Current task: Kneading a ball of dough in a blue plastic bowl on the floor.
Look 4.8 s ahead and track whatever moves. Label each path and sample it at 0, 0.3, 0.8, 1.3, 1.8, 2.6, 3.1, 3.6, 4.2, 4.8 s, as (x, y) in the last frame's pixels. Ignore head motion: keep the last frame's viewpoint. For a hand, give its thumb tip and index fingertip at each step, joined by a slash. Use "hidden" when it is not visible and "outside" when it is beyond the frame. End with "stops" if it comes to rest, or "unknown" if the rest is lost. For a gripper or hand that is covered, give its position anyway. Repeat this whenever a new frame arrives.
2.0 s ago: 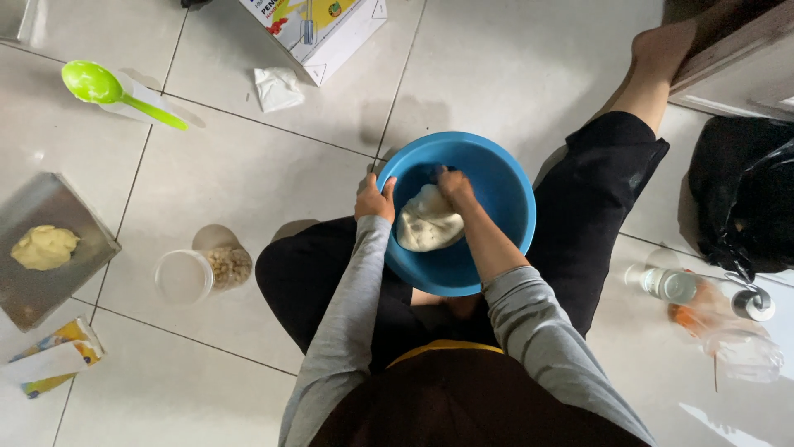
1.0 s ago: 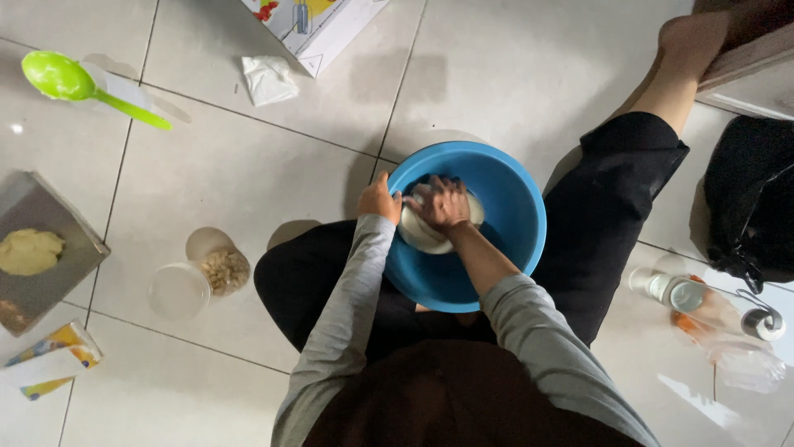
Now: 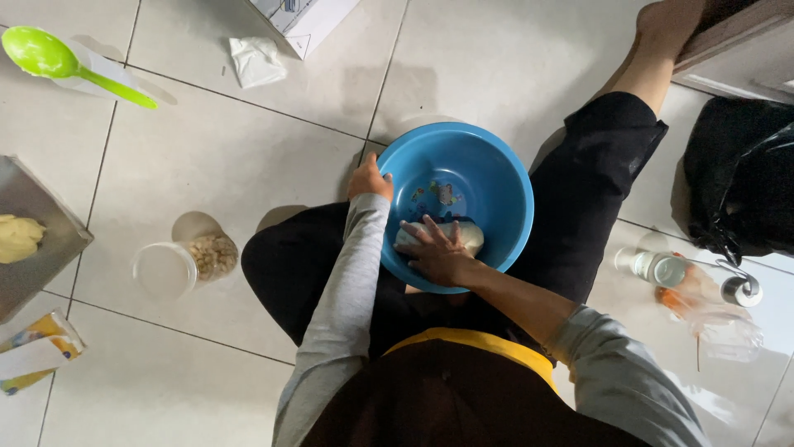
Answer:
ball of white dough: (439, 240) (437, 227) (433, 209) (454, 229) (435, 213) (436, 204) (438, 224) (445, 229) (440, 215) (450, 180)
right hand: (410, 261)/(399, 245) (406, 233)/(406, 216) (393, 177)/(419, 179) (478, 200)/(474, 214) (450, 197)/(436, 181) (397, 187)/(418, 177) (405, 213)/(415, 207) (417, 246)/(417, 225) (396, 203)/(421, 193) (434, 206)/(444, 190)

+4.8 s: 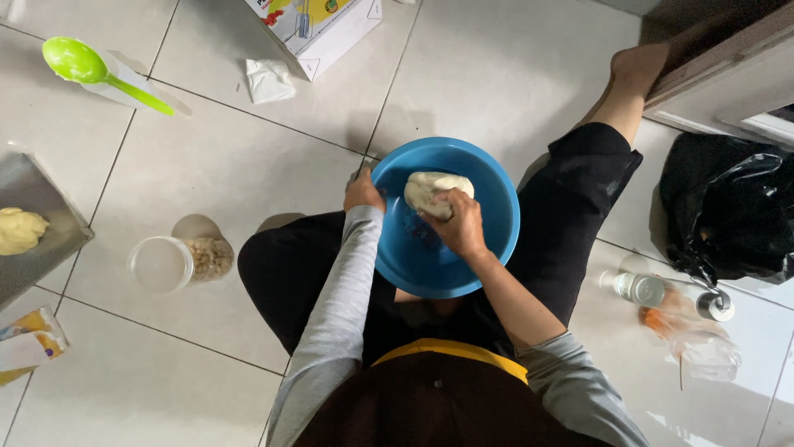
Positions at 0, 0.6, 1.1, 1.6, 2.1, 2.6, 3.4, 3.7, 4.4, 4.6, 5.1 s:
ball of white dough: (437, 194) (429, 218) (413, 243) (419, 238) (417, 214) (427, 249) (441, 239) (443, 195) (416, 216) (416, 235) (420, 221)
right hand: (421, 217)/(431, 203) (469, 176)/(460, 179) (393, 214)/(401, 216) (407, 238)/(417, 222) (409, 177)/(424, 173) (427, 236)/(433, 242) (432, 231)/(441, 212) (425, 223)/(433, 196) (414, 186)/(424, 188) (378, 231)/(390, 225) (407, 231)/(416, 217)

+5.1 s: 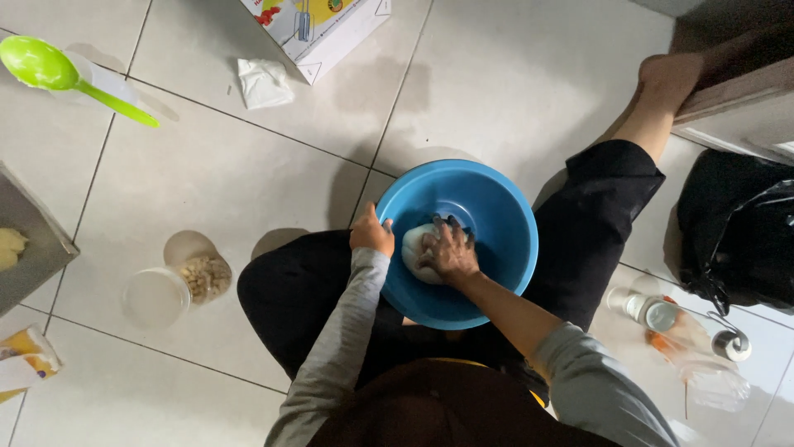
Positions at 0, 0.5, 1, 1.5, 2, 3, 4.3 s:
ball of white dough: (432, 252) (430, 234) (429, 276) (423, 249) (461, 284) (446, 249) (445, 237)
left hand: (389, 222)/(369, 206) (385, 222)/(365, 206) (387, 220)/(367, 202) (386, 214)/(365, 198) (387, 217)/(374, 196) (393, 208)/(375, 195) (388, 204)/(370, 191)
right hand: (418, 263)/(428, 247) (426, 191)/(432, 204) (437, 294)/(438, 284) (401, 220)/(416, 227) (432, 300)/(441, 281) (412, 217)/(438, 212) (441, 291)/(434, 281)

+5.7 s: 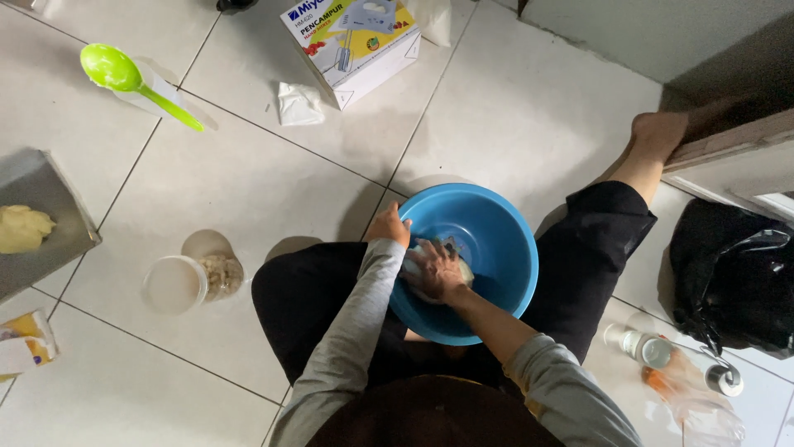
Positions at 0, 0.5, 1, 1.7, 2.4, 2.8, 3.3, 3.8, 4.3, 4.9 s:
ball of white dough: (437, 272) (435, 261) (455, 256) (442, 252) (449, 260) (445, 269) (465, 274) (448, 246) (451, 260) (434, 287)
blue plastic bowl: (462, 263) (459, 256) (457, 254) (460, 253) (464, 253) (458, 256) (459, 254) (458, 247) (461, 259) (457, 258)
right hand: (409, 272)/(411, 259) (414, 238)/(423, 229) (477, 246)/(475, 242) (423, 250)/(437, 236) (474, 221)/(471, 224) (407, 255)/(419, 257) (468, 292)/(477, 285) (427, 234)/(427, 229) (488, 235)/(480, 248) (412, 266)/(428, 271)

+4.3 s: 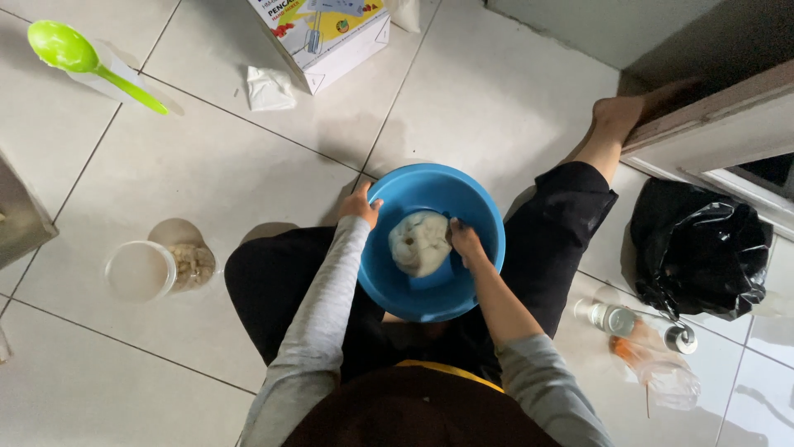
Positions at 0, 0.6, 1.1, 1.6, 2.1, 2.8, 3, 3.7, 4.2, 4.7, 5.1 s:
ball of white dough: (421, 243) (405, 269) (413, 261) (414, 237) (431, 253) (420, 227) (417, 230) (426, 265) (417, 244) (419, 241) (436, 220)
left hand: (379, 200)/(366, 186) (370, 200)/(358, 185) (369, 204)/(360, 186) (371, 202)/(359, 186) (369, 199)/(358, 179) (371, 197)/(358, 178) (371, 196)/(361, 181) (371, 204)/(360, 200) (375, 204)/(357, 195) (374, 201)/(357, 185) (372, 204)/(357, 185)
right hand: (456, 217)/(448, 230) (382, 249)/(398, 254) (402, 272)/(407, 243) (394, 206)/(419, 209) (429, 241)/(438, 235) (430, 255)/(422, 262) (436, 217)/(442, 214) (409, 287)/(415, 271) (403, 237)/(405, 226) (404, 221)/(418, 211) (442, 218)/(448, 202)

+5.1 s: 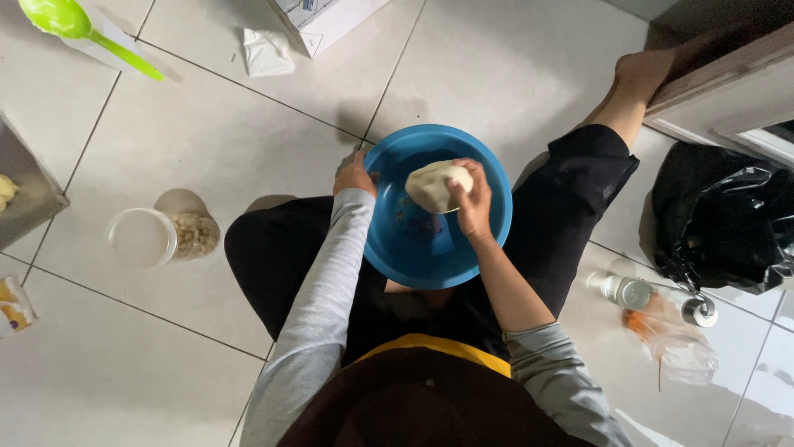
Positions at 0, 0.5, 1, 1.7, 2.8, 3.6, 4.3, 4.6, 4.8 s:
ball of white dough: (438, 186) (416, 213) (415, 200) (409, 203) (427, 195) (421, 222) (413, 219) (413, 207) (409, 210)
left hand: (375, 173)/(359, 154) (375, 174)/(358, 159) (372, 178)/(353, 166) (383, 157)/(363, 153) (379, 175)/(364, 160) (375, 172)/(358, 157) stops
right hand: (445, 183)/(451, 167) (397, 223)/(402, 219) (410, 225)/(401, 215) (411, 164)/(413, 169) (430, 179)/(431, 151) (422, 234)/(417, 227) (397, 216)/(395, 196) (395, 186)/(406, 165) (398, 209)/(403, 196)

